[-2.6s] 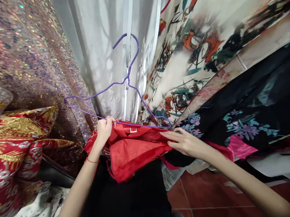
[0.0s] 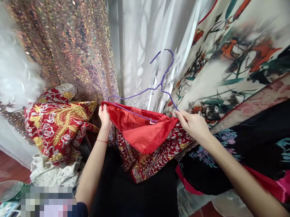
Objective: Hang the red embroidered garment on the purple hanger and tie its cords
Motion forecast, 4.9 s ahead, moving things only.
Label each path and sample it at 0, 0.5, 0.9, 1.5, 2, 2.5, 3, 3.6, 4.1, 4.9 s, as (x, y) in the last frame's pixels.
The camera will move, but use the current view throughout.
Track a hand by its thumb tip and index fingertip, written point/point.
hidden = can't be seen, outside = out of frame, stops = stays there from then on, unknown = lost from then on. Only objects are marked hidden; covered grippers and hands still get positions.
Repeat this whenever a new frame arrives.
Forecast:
red embroidered garment with cords: (144, 140) (147, 137) (146, 137) (149, 138) (149, 133) (155, 130) (156, 130) (157, 130) (158, 130) (161, 133)
left hand: (105, 101)/(107, 107) (123, 106)/(122, 112) (111, 105)/(112, 110) (121, 103)/(122, 109) (132, 105)/(126, 105) (133, 106)/(126, 108) (133, 107)/(127, 109) (134, 107)/(127, 110) (133, 108)/(127, 111) (124, 138)/(125, 139)
right hand: (176, 112)/(177, 120) (183, 112)/(182, 113) (181, 132)/(172, 126) (139, 107)/(137, 109) (135, 98)/(133, 98) (127, 132)/(126, 134) (126, 131)/(125, 132) (127, 133)/(126, 132) (126, 135)/(125, 135) (126, 132)/(125, 135)

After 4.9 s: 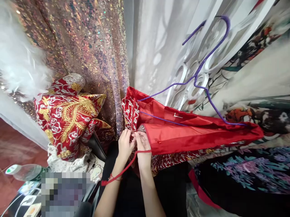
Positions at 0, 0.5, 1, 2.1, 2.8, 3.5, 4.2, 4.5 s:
red embroidered garment with cords: (179, 137) (180, 137) (182, 137) (177, 135) (161, 135) (169, 132) (171, 130) (166, 138)
left hand: (134, 137)/(134, 138) (133, 137)/(135, 135) (134, 138)/(135, 137) (120, 84)/(119, 94) (124, 100)/(129, 92) (132, 99)/(134, 99) (135, 101)/(134, 102) (135, 102)/(133, 102)

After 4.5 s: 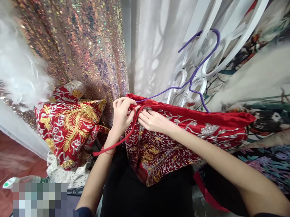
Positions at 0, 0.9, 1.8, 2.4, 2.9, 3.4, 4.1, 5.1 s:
red embroidered garment with cords: (170, 142) (169, 144) (165, 146) (173, 135) (176, 136) (178, 137) (176, 139) (166, 140)
left hand: (137, 106)/(136, 107) (136, 125)/(132, 124) (138, 130)/(140, 130) (136, 132)/(132, 123) (143, 134)/(144, 133) (133, 123)/(137, 122) (133, 123)/(129, 120) (117, 112)/(120, 117)
right hand: (141, 119)/(139, 118) (136, 123)/(137, 124) (143, 109)/(140, 109) (141, 121)/(137, 121) (139, 117)/(144, 125) (141, 125)/(143, 133) (138, 125)/(135, 119) (163, 115)/(158, 118)

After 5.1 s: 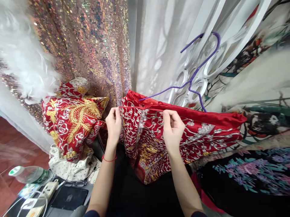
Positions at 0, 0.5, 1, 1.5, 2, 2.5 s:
red embroidered garment with cords: (165, 137) (175, 136) (174, 136) (174, 136) (166, 140) (165, 141)
left hand: (119, 109)/(122, 113) (136, 106)/(137, 112) (143, 115)/(141, 121) (144, 115)/(145, 115) (130, 111)/(134, 113) (149, 123)/(147, 122)
right hand: (163, 113)/(159, 116) (150, 112)/(148, 116) (141, 108)/(144, 114) (145, 111)/(142, 116) (156, 106)/(151, 112) (148, 114)/(142, 112)

